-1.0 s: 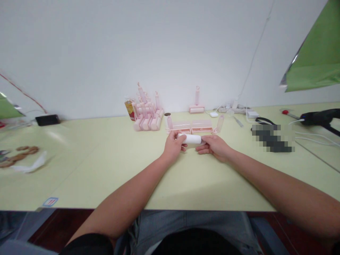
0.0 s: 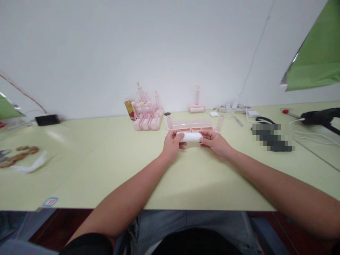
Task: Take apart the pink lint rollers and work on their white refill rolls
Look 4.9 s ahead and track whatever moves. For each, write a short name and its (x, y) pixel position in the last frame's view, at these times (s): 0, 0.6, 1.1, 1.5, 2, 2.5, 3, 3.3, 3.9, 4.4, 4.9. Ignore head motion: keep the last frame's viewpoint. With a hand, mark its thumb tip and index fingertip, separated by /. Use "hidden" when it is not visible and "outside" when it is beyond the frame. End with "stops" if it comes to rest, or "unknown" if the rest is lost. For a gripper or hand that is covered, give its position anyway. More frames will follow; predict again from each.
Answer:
right hand: (199, 140)/(198, 134) (197, 146)/(196, 137) (197, 143)/(195, 140) (198, 142)/(196, 141) (198, 142)/(196, 140) (197, 143)/(196, 140) (198, 143)/(194, 141) (199, 144)/(193, 141) (199, 145)/(195, 140) (199, 145)/(198, 141) (199, 145)/(199, 140)

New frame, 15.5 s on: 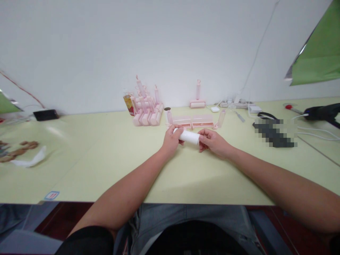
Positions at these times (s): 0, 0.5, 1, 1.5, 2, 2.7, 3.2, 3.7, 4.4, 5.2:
white lint refill roll: (189, 136) (193, 137) (193, 137) (191, 134) (189, 133) (186, 134) (177, 135) (186, 139) stops
left hand: (183, 129)/(183, 130) (189, 130)/(189, 131) (189, 129)/(189, 132) (186, 127)/(186, 129) (186, 127)/(183, 128) (186, 128)/(180, 124) (176, 123)/(175, 125) (194, 137)/(187, 127) (196, 141)/(191, 130) (196, 140)/(190, 130)
right hand: (198, 138)/(198, 138) (204, 136)/(197, 135) (204, 132)/(195, 132) (201, 136)/(195, 131) (200, 137)/(195, 130) (197, 143)/(193, 134) (208, 130)/(206, 129) (231, 115)/(229, 111) (214, 127)/(211, 125) (211, 130)/(208, 125)

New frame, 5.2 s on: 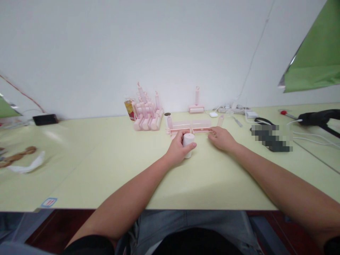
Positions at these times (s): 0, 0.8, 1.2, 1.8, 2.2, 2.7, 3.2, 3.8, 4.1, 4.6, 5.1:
pink lint roller housing: (202, 130) (202, 131) (202, 133) (202, 138) (201, 134) (200, 133) (199, 132) (199, 137) (200, 132) (196, 140) (197, 140)
left hand: (196, 145)/(190, 134) (196, 144)/(191, 134) (196, 144)/(191, 134) (196, 144)/(190, 133) (195, 143)/(190, 133) (195, 143)/(190, 134) (190, 136)/(185, 131) stops
right hand: (210, 135)/(207, 130) (210, 136)/(207, 130) (209, 137)/(206, 133) (208, 142)/(206, 139) (206, 140)/(204, 139) (202, 142)/(200, 138) (202, 136)/(198, 135) (203, 146)/(198, 140) (201, 141)/(200, 138) (198, 151)/(193, 145) (199, 150)/(195, 147)

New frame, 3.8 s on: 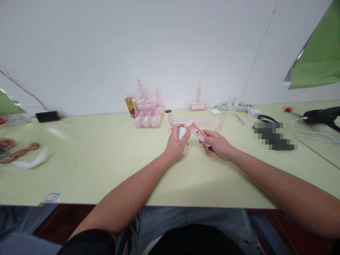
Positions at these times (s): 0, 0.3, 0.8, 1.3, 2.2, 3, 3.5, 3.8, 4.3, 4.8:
white lint refill roll: (183, 139) (184, 139) (184, 139) (184, 139) (186, 141) (188, 139) (189, 138) stops
right hand: (204, 143)/(199, 137) (202, 139)/(200, 136) (199, 149)/(194, 143) (199, 147)/(196, 145) (193, 149)/(192, 139) (192, 151)/(189, 145) (196, 148)/(197, 146) (196, 145)/(195, 144) (195, 145)/(198, 145) (195, 144)/(198, 145)

